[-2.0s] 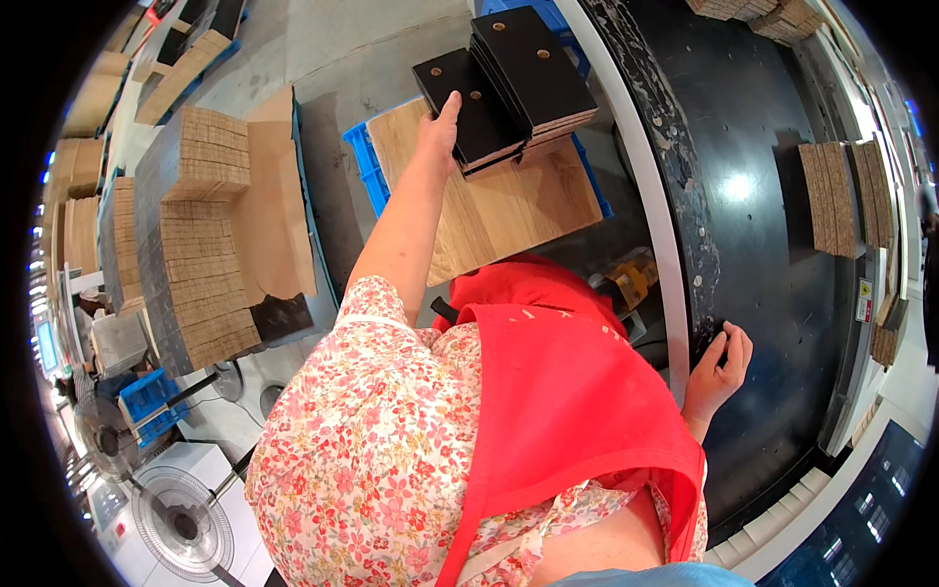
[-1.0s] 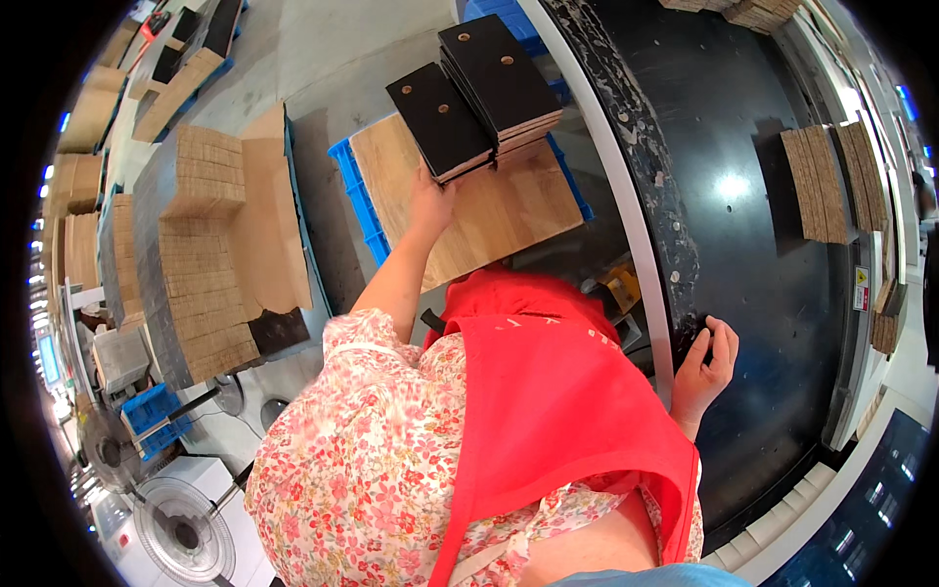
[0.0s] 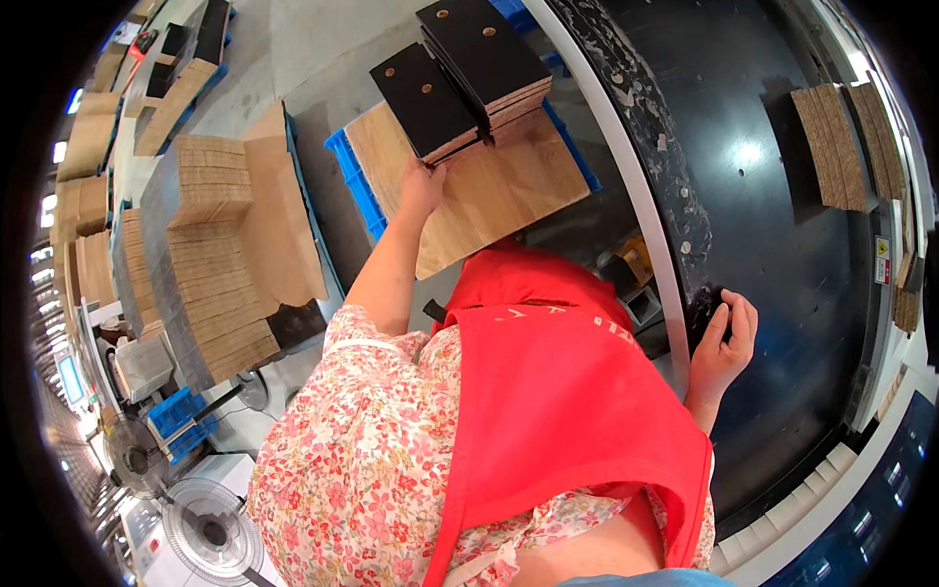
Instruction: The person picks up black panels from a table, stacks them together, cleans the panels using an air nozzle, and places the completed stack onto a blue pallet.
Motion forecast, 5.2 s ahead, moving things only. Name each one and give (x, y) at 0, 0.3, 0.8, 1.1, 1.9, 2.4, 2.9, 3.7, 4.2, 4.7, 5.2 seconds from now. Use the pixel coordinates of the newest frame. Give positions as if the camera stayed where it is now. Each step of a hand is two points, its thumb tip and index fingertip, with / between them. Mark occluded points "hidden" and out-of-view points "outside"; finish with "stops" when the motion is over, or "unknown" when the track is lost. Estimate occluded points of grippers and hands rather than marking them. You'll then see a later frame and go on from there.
black panel with two round holes: hidden hidden hidden hidden hidden (864, 328) (864, 328) (859, 323) (846, 313) (782, 351) (796, 273)
plain black rectangular panel: (857, 144) (857, 144) (857, 144) (857, 144) (857, 144) (857, 144) (857, 144) (857, 144) (857, 144) (846, 158) (868, 325)
left hand: (444, 163)/(430, 152) (451, 165)/(436, 160) (424, 162)/(422, 153) (372, 118)/(398, 120) (467, 167)/(435, 139) (446, 147)/(397, 119) (418, 93)/(371, 63) (752, 167)/(766, 127) (777, 180)/(803, 158) (828, 161)/(855, 156) (840, 320)/(853, 344)
right hand: (725, 305)/(732, 290) (725, 305)/(730, 290) (723, 305)/(727, 291) (722, 304)/(727, 292) (721, 305)/(727, 291) (720, 306)/(724, 292) (704, 302)/(713, 297) (838, 325)/(847, 325) (836, 327)/(838, 329) (761, 371)/(771, 372) (807, 386)/(811, 373)

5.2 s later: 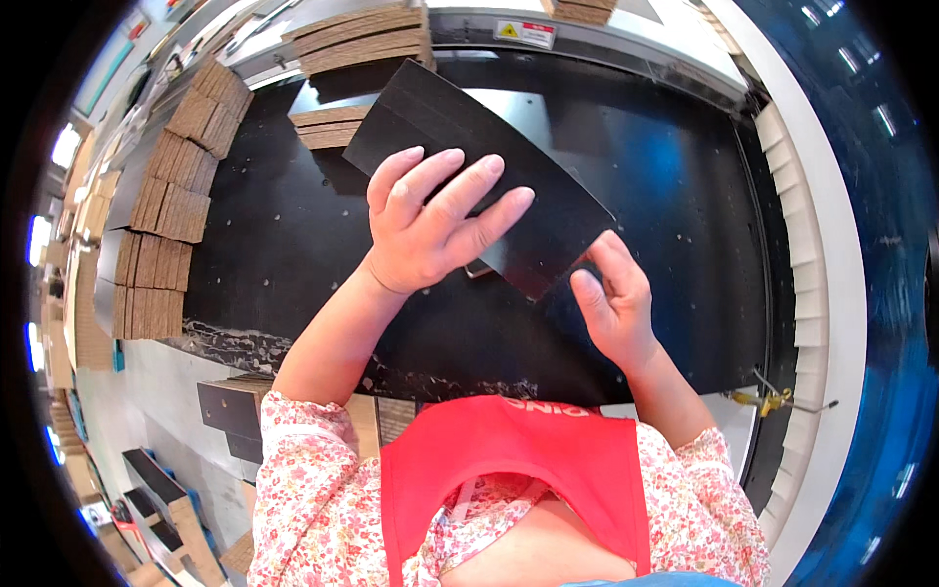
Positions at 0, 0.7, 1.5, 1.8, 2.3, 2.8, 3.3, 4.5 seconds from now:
plain black rectangular panel: (478, 176) (602, 196) (635, 263) (640, 278) (636, 267) (624, 234) stops
left hand: (494, 201)/(522, 191) (562, 180)/(592, 167) (563, 210)/(625, 221) (574, 220)/(630, 236) (605, 232)/(626, 236) (590, 221)/(611, 211) (591, 212)/(609, 203) (579, 201)/(606, 196)
right hand: (570, 273)/(570, 247) (662, 314)/(677, 305) (685, 285)/(670, 276) (687, 288)/(668, 285) (686, 284)/(671, 277) (670, 293)/(669, 267) (667, 287)/(664, 257) (636, 308)/(612, 290)

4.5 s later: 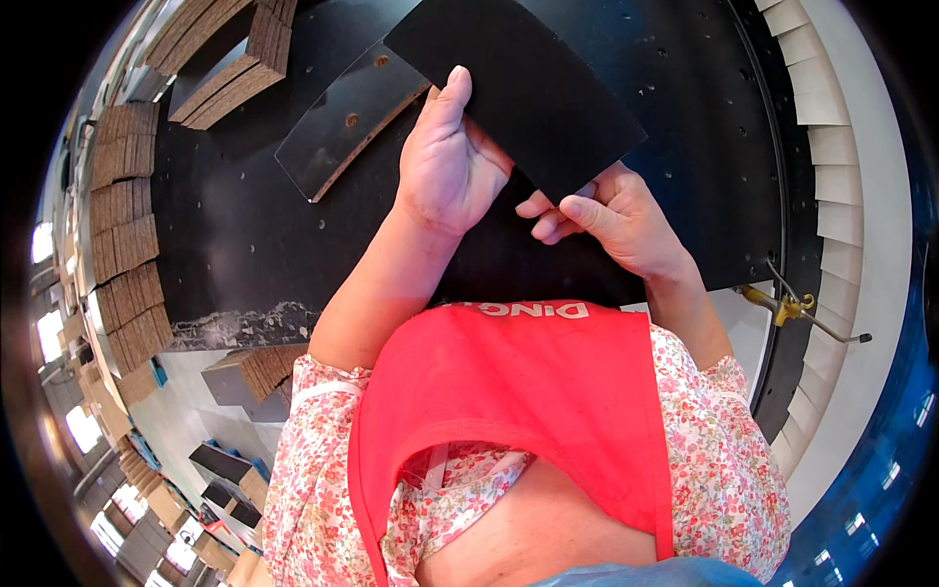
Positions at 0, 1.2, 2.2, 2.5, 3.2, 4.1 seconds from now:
plain black rectangular panel: (516, 88) (569, 123) (660, 40) (736, 22) outside outside
left hand: (453, 68)/(495, 51) (522, 104)/(553, 88) (626, 172)/(647, 108) (558, 146)/(573, 69) (383, 150)/(364, 100) (305, 199)/(278, 173)
right hand: (563, 191)/(537, 169) (592, 50)/(578, 77) (667, 65)/(654, 36) (688, 59)/(663, 32) (696, 27)/(692, 35) outside

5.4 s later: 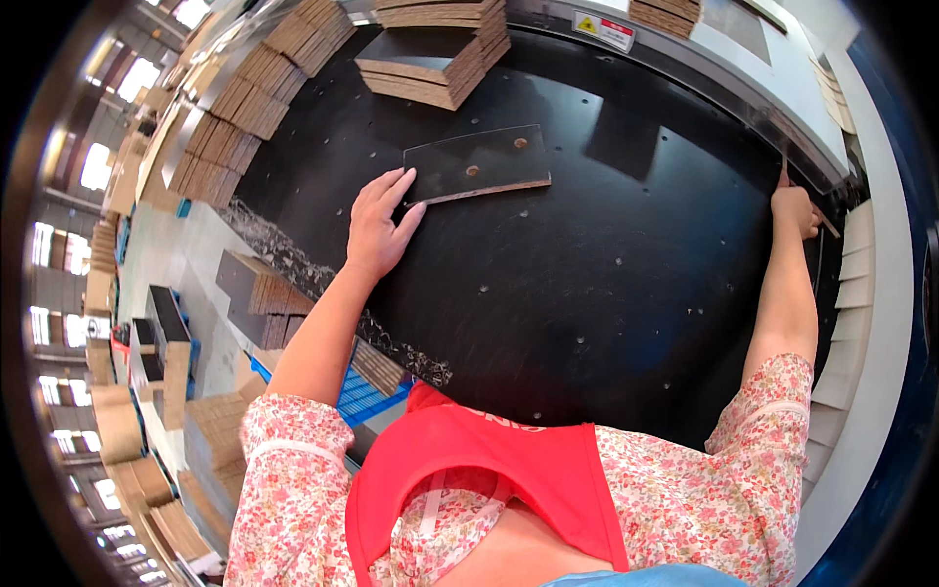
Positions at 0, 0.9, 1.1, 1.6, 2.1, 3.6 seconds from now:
black panel with two round holes: (477, 163) (469, 178) (481, 192) stops
plain black rectangular panel: (810, 185) (812, 226) stops
left hand: (418, 206)/(412, 171) (460, 203)/(449, 172) (464, 206)/(453, 175) (469, 205)/(459, 172) (464, 206)/(452, 172) (447, 225)/(432, 189)
right hand: (783, 171)/(797, 198) (785, 217)/(795, 226) (776, 244)/(787, 247) (773, 252)/(790, 249) (776, 253)/(790, 247) (768, 275)/(775, 260)

